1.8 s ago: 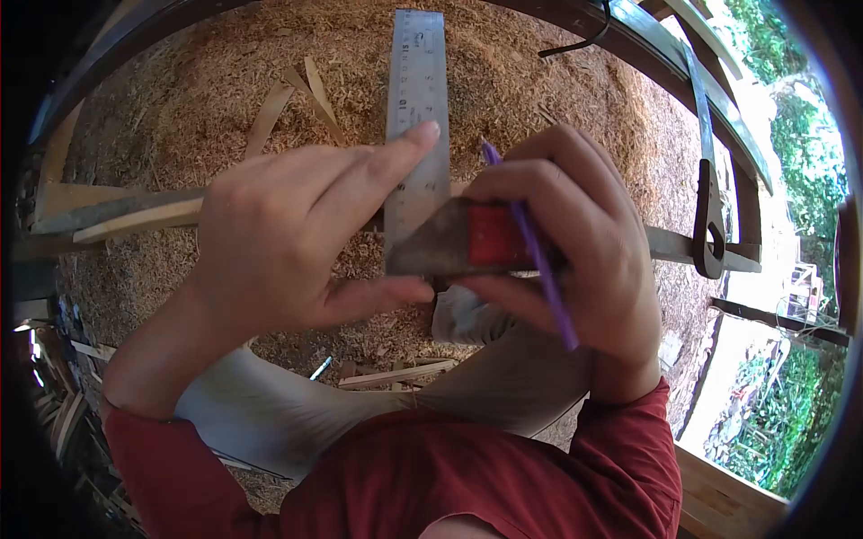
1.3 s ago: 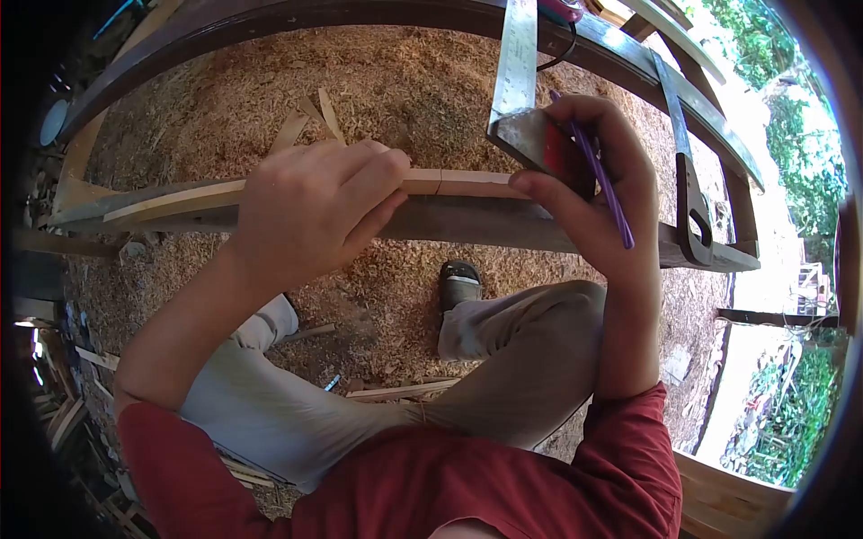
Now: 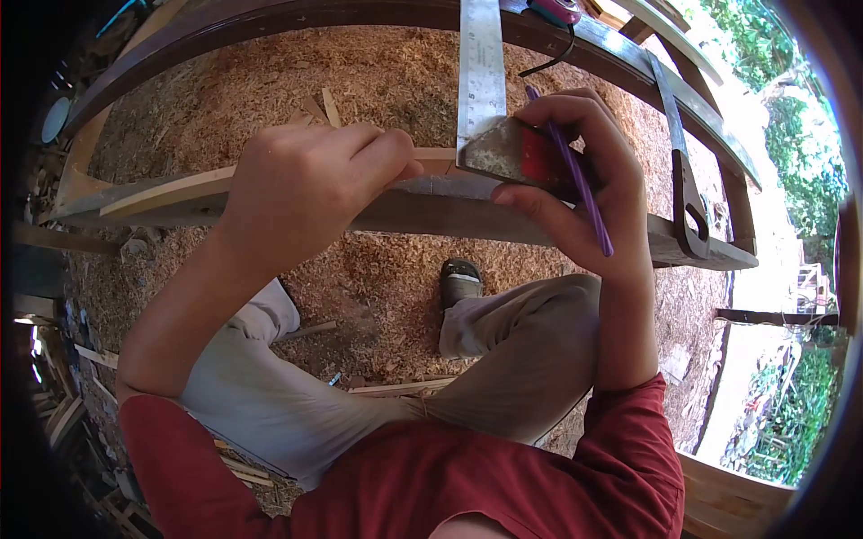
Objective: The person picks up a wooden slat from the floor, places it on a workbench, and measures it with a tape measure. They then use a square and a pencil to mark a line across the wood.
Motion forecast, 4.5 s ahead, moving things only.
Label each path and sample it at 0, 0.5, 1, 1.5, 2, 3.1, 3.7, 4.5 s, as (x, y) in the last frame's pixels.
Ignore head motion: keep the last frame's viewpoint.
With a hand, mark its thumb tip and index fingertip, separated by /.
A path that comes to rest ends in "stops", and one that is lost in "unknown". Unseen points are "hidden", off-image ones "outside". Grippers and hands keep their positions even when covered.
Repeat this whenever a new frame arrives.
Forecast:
steel try square with red handle: (485, 121) (445, 162) (432, 173) (429, 174) (428, 170) (435, 153) stops
purple pencil: (573, 171) (529, 201) (510, 220) (505, 219) (501, 206) (537, 103) (540, 132) (539, 130)
light wooden slat: (426, 162) (408, 169) (397, 173) (395, 173) (396, 173) (463, 159) stops
left hand: (401, 175)/(382, 164) (394, 171)/(397, 149) (427, 232)/(437, 121) (433, 252)/(430, 125) (429, 250)/(426, 124) (443, 232)/(427, 115) (447, 233)/(428, 117) (448, 240)/(428, 116)
right hand: (493, 198)/(526, 120) (477, 233)/(489, 158) (471, 256)/(470, 181) (462, 253)/(471, 175) (461, 252)/(469, 170) (487, 125)/(485, 133) (457, 162)/(488, 147) (464, 157)/(485, 144)

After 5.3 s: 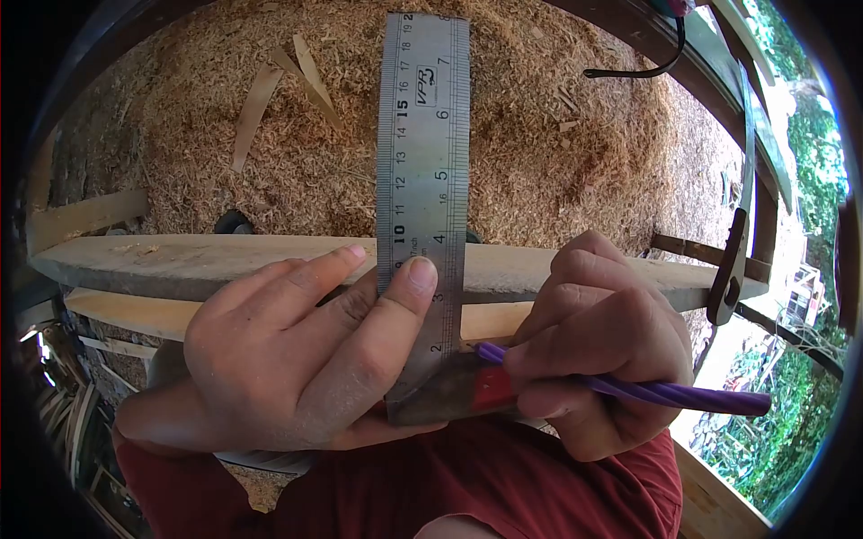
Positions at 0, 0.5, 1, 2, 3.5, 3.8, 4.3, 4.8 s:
purple pencil: (620, 387) (549, 366) (547, 366) (540, 383) (613, 383) (614, 366) (612, 392) (586, 407)
left hand: (453, 413)/(433, 258) (444, 413)/(425, 264) (439, 431)/(414, 255) (441, 411)/(421, 264) (444, 418)/(421, 259) (444, 419)/(419, 261) (439, 418)/(421, 259) (437, 416)/(414, 261)
right hand: (479, 433)/(519, 350) (467, 436)/(495, 354) (474, 422)/(492, 356) (465, 410)/(488, 361) (502, 377)/(518, 362) (499, 358)/(520, 341) (502, 377)/(522, 367) (487, 411)/(519, 376)

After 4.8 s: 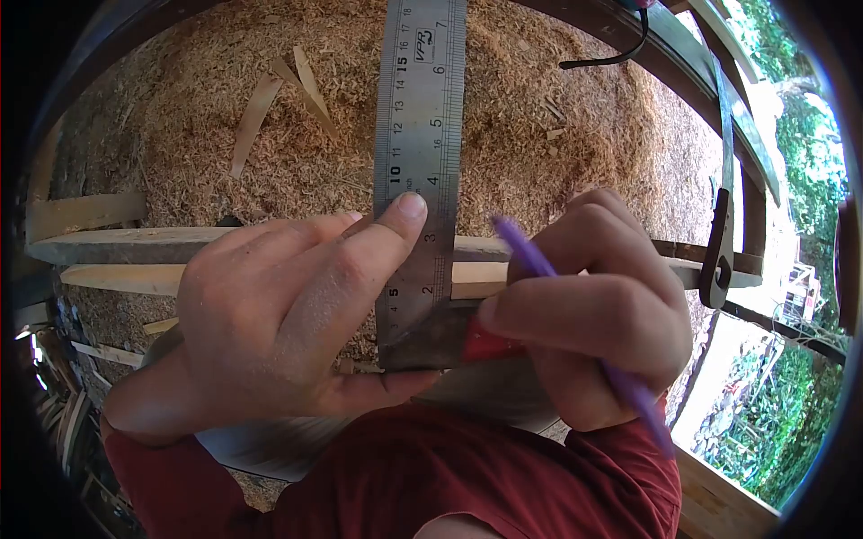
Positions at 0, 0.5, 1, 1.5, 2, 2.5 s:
steel try square with red handle: (426, 259) (429, 285) (604, 224) (510, 207) outside outside
purple pencil: (583, 334) (541, 339) (666, 313) (607, 302) outside outside
light wooden slat: (472, 278) (369, 286) (414, 285) (396, 275) (363, 292) (383, 283)
left hand: (430, 381)/(407, 199) (420, 370)/(412, 208) (359, 290)/(377, 264) (354, 306)/(345, 274) (375, 339)/(362, 252) (408, 349)/(368, 254)
right hand: (481, 346)/(510, 305) (461, 372)/(498, 297) (545, 313)/(647, 248) (509, 332)/(582, 253) outside outside

